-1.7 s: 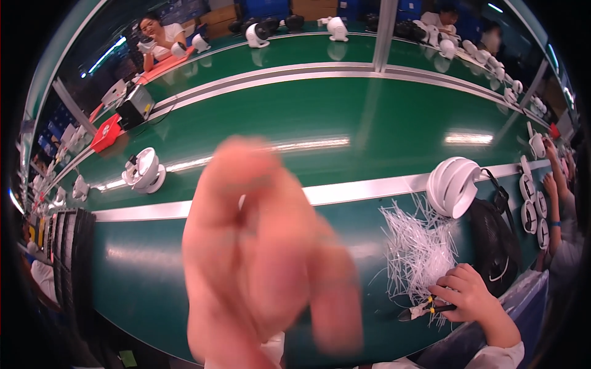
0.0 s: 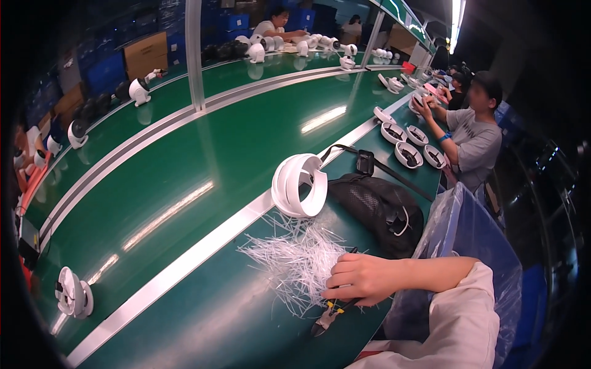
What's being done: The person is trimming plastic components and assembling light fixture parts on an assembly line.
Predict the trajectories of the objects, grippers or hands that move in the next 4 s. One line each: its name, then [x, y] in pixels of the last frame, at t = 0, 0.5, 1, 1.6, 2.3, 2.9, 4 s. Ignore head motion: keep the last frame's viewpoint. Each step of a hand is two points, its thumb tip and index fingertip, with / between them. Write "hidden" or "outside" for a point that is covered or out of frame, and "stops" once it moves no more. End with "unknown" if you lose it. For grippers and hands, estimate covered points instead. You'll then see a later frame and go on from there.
black and yellow cutting pliers: [335, 308] [336, 307] [336, 307] [337, 305] [342, 303] [343, 301] [201, 242]
right hand: [352, 302]/[325, 295] [352, 302]/[325, 295] [355, 302]/[326, 295] [355, 299]/[327, 292] [355, 295]/[330, 291] [355, 293]/[331, 290] [217, 218]/[178, 220]

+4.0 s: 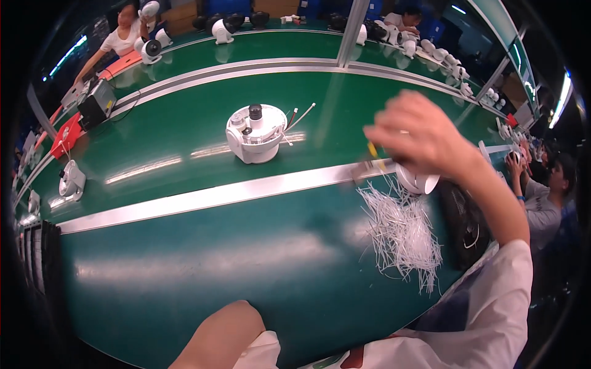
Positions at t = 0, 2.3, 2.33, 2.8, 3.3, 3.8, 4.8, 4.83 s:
black and yellow cutting pliers: [375, 158] [422, 233] [425, 244] [411, 282] [406, 286] [414, 284] hidden hidden
right hand: [393, 148]/[376, 130] [438, 238]/[430, 212] [439, 248]/[431, 221] [422, 287]/[416, 265] [418, 289]/[411, 268] [427, 282]/[411, 270] [414, 280]/[396, 271] [414, 281]/[395, 272]

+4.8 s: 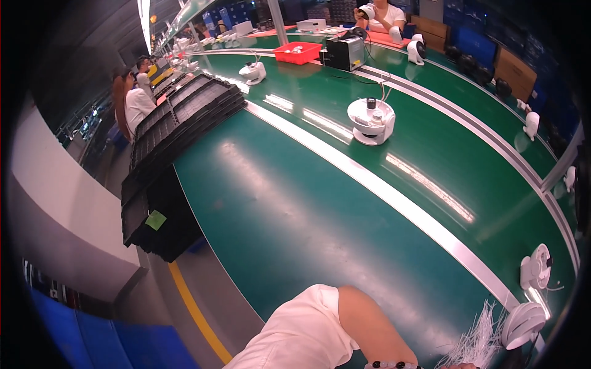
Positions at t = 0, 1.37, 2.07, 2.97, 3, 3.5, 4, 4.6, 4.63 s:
black and yellow cutting pliers: hidden [417, 357] [404, 350] [416, 310] [427, 294] [413, 91] [407, 105] [405, 97] [406, 94]
left hand: outside [225, 367]/outside [201, 340]/[209, 355] [147, 281]/[153, 299] [148, 280]/[154, 298] [146, 252]/[153, 268] [144, 225]/[151, 238] [145, 211]/[150, 220] [145, 211]/[150, 220]
right hand: outside outside/[430, 353] [411, 367]/[418, 343] [430, 324]/[432, 289] [443, 308]/[443, 271] [428, 100]/[422, 88] [421, 111]/[420, 105] [421, 104]/[419, 98] [423, 101]/[421, 95]

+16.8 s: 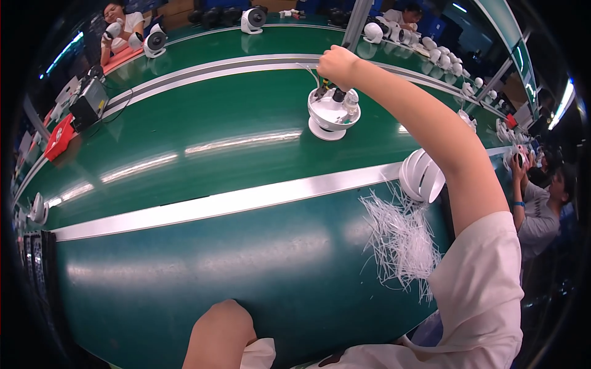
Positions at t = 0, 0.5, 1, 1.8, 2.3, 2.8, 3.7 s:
black and yellow cutting pliers: [326, 85] [360, 86] [408, 289] [421, 279] [422, 281] [419, 282] [403, 283]
right hand: [346, 83]/[336, 76] [380, 90]/[365, 77] [423, 288]/[411, 274] [427, 281]/[421, 268] [428, 283]/[422, 270] [426, 284]/[419, 272] [415, 281]/[414, 269]

